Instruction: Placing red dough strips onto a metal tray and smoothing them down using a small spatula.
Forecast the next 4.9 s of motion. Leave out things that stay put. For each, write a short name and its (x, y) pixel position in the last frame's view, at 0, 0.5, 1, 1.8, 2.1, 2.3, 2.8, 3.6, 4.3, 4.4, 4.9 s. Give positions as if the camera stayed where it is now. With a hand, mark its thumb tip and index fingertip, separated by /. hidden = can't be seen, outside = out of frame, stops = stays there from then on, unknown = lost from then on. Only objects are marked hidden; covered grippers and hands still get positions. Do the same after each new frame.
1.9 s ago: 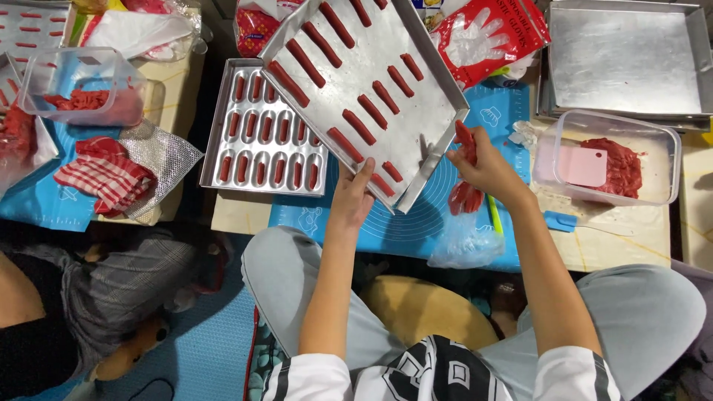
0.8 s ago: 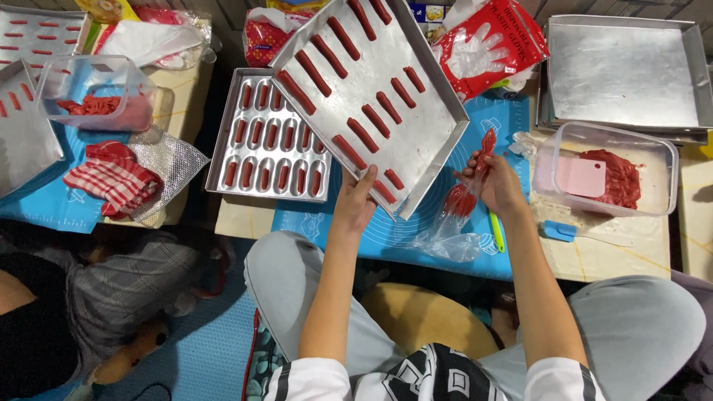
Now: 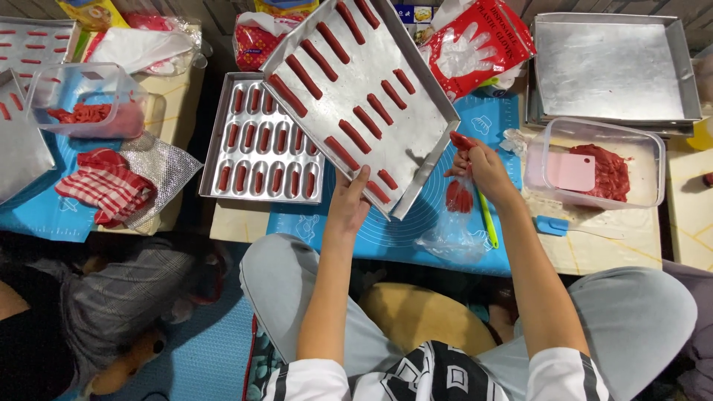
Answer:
clear piping bag of red dough: (459, 193) (455, 192) (456, 192) (444, 207) (444, 208) (443, 209) (443, 209) (445, 211) (449, 214) (451, 213) (457, 197)
right hand: (468, 154)/(464, 154) (467, 147)/(459, 148) (462, 148)/(455, 147) (416, 163)/(421, 169) (413, 169)/(421, 171) (411, 169)/(420, 170) (414, 169)/(420, 172) (417, 174)/(419, 177) (415, 177)/(427, 187) (415, 178)/(432, 191) (452, 173)/(454, 159)

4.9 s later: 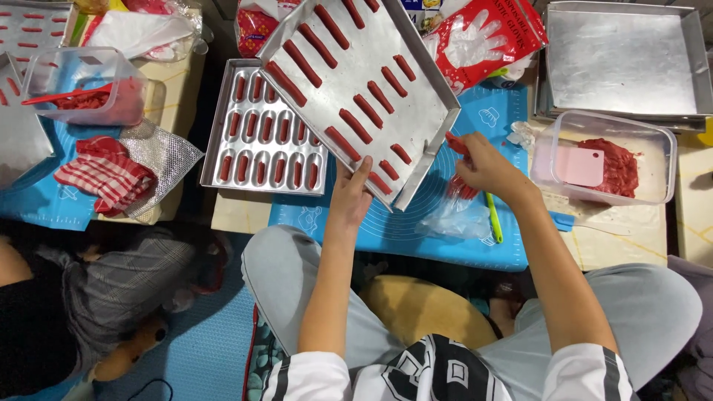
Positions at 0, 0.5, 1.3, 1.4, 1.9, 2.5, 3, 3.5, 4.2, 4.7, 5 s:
right hand: (457, 165)/(459, 151) (474, 147)/(481, 169) (486, 143)/(459, 136) (486, 143)/(464, 138) (486, 139)/(470, 138) (486, 138)/(479, 144) (478, 141)/(465, 141) (478, 137)/(463, 146) (473, 139)/(463, 144) (446, 143)/(453, 152) (439, 138)/(448, 146)

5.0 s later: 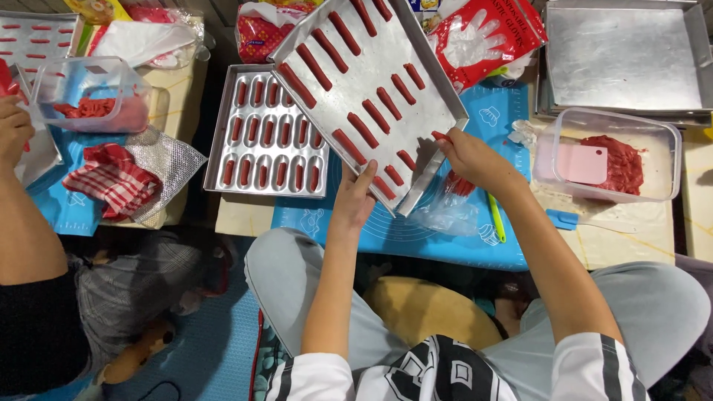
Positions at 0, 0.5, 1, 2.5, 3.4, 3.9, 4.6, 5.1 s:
flat metal tray with red dough strips: (370, 94) (374, 94) (374, 94) (371, 95) (370, 95) (367, 96) (375, 96) (399, 131)
clear piping bag of red dough: (459, 186) (454, 188) (452, 189) (456, 194) (455, 192) (455, 195) (472, 198) (505, 212)
left hand: (373, 162)/(362, 139) (376, 164)/(366, 141) (375, 165)/(366, 143) (375, 163)/(365, 141) (375, 163)/(366, 142) (375, 163)/(366, 143) (376, 164)/(367, 142) (381, 171)/(370, 155)
right hand: (438, 140)/(448, 147) (427, 151)/(443, 156) (424, 158)/(439, 156) (430, 155)/(437, 157) (429, 156)/(437, 158) (430, 160)/(438, 165) (441, 163)/(461, 172) (481, 175)/(506, 183)

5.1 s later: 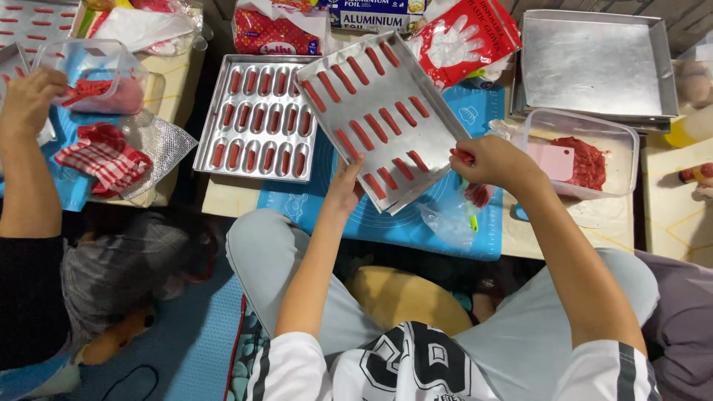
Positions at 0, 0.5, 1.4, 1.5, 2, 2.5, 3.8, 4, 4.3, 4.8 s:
flat metal tray with red dough strips: (381, 118) (405, 141) (412, 144) (411, 143) (411, 143) (403, 141) (386, 61) stops
clear piping bag of red dough: (475, 194) (499, 206) (456, 200) (445, 198) (441, 197) (362, 156) (387, 179) (408, 192) (417, 206) (418, 203)
pink plastic dough scraper: (550, 162) (550, 162) (550, 162) (550, 162) (550, 162) (550, 162) (550, 162) (550, 162) (544, 157) (504, 153)
left hand: (363, 155)/(354, 141) (376, 162)/(358, 156) (444, 220)/(446, 205) (439, 214)/(439, 200) (419, 218)/(442, 213) (390, 186)/(393, 148) (386, 199)/(394, 166) (412, 208)/(417, 187) (415, 214)/(420, 207) (402, 216)/(420, 217)
right hand: (454, 159)/(477, 168) (494, 165)/(504, 181) (493, 140)/(470, 142) (475, 154)/(446, 153) (456, 172)/(442, 177) (469, 173)/(483, 144) (486, 122)/(485, 114) (562, 142)/(559, 134) (539, 170)/(546, 135) (517, 153)/(529, 150)

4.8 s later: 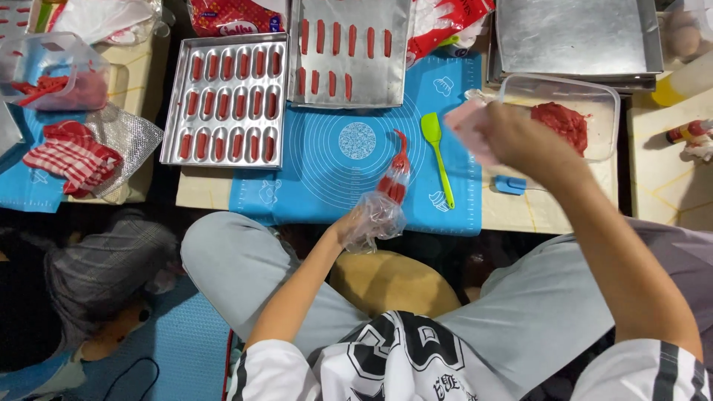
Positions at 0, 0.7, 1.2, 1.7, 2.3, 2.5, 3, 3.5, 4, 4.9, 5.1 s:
flat metal tray with red dough strips: (350, 38) (350, 38) (350, 38) (350, 38) (350, 38) (350, 38) (350, 38) (350, 38) (350, 38) (367, 73) (367, 80)
clear piping bag of red dough: (390, 187) (400, 204) (395, 202) (389, 194) (388, 191) (387, 190) (384, 183) (396, 194) (403, 183) (412, 194) (423, 189)
pink plastic dough scraper: (470, 130) (397, 187) (391, 177) (386, 160) (383, 155) (382, 153) (512, 98) (526, 127) stops
left hand: (373, 201)/(394, 200) (404, 225)/(409, 225) (400, 226)/(404, 227) (392, 217)/(398, 227) (393, 217)/(398, 222) (393, 216)/(399, 219) (396, 214)/(404, 212) (404, 223)/(412, 225) (363, 158)/(358, 156) (399, 143)/(404, 137) (371, 131)/(372, 130)
right hand: (483, 129)/(495, 126) (418, 197)/(388, 185) (402, 183)/(383, 176) (394, 172)/(376, 162) (395, 169)/(373, 155) (396, 167)/(371, 153) (530, 118)/(521, 91) (407, 163)/(400, 181) (427, 131)/(415, 137) (437, 148)/(435, 153) (443, 138)/(440, 142)

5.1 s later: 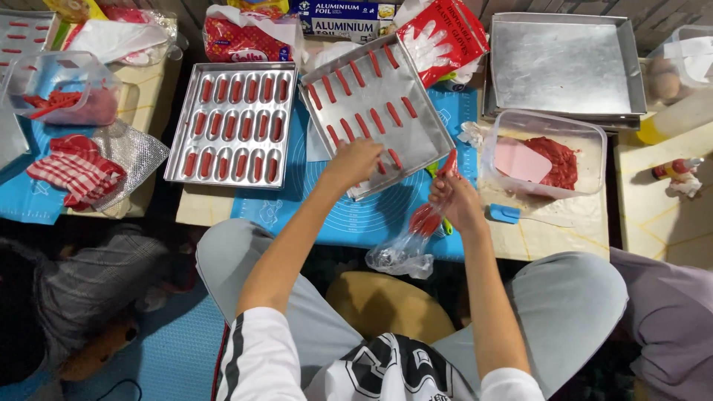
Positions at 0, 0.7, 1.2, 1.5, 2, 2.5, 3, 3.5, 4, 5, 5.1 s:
clear piping bag of red dough: (426, 218) (447, 192) (444, 195) (443, 194) (445, 193) (446, 193) (448, 193) (448, 193) (445, 193) (449, 197) (452, 197)
left hand: (376, 160)/(378, 159) (339, 181)/(346, 168) (333, 174)/(347, 167) (333, 174)/(346, 167) (332, 172)/(347, 165) (333, 173)/(346, 165) (334, 173)/(347, 165) (337, 178)/(345, 165) (340, 182)/(345, 166) stops
right hand: (446, 171)/(443, 174) (419, 152)/(436, 150) (411, 156)/(431, 157) (410, 155)/(428, 156) (415, 155)/(431, 159) (417, 156)/(434, 160) (420, 160)/(438, 162) (429, 162)/(440, 168) (435, 164)/(443, 171) (439, 179)/(447, 172) (440, 173)/(449, 170)

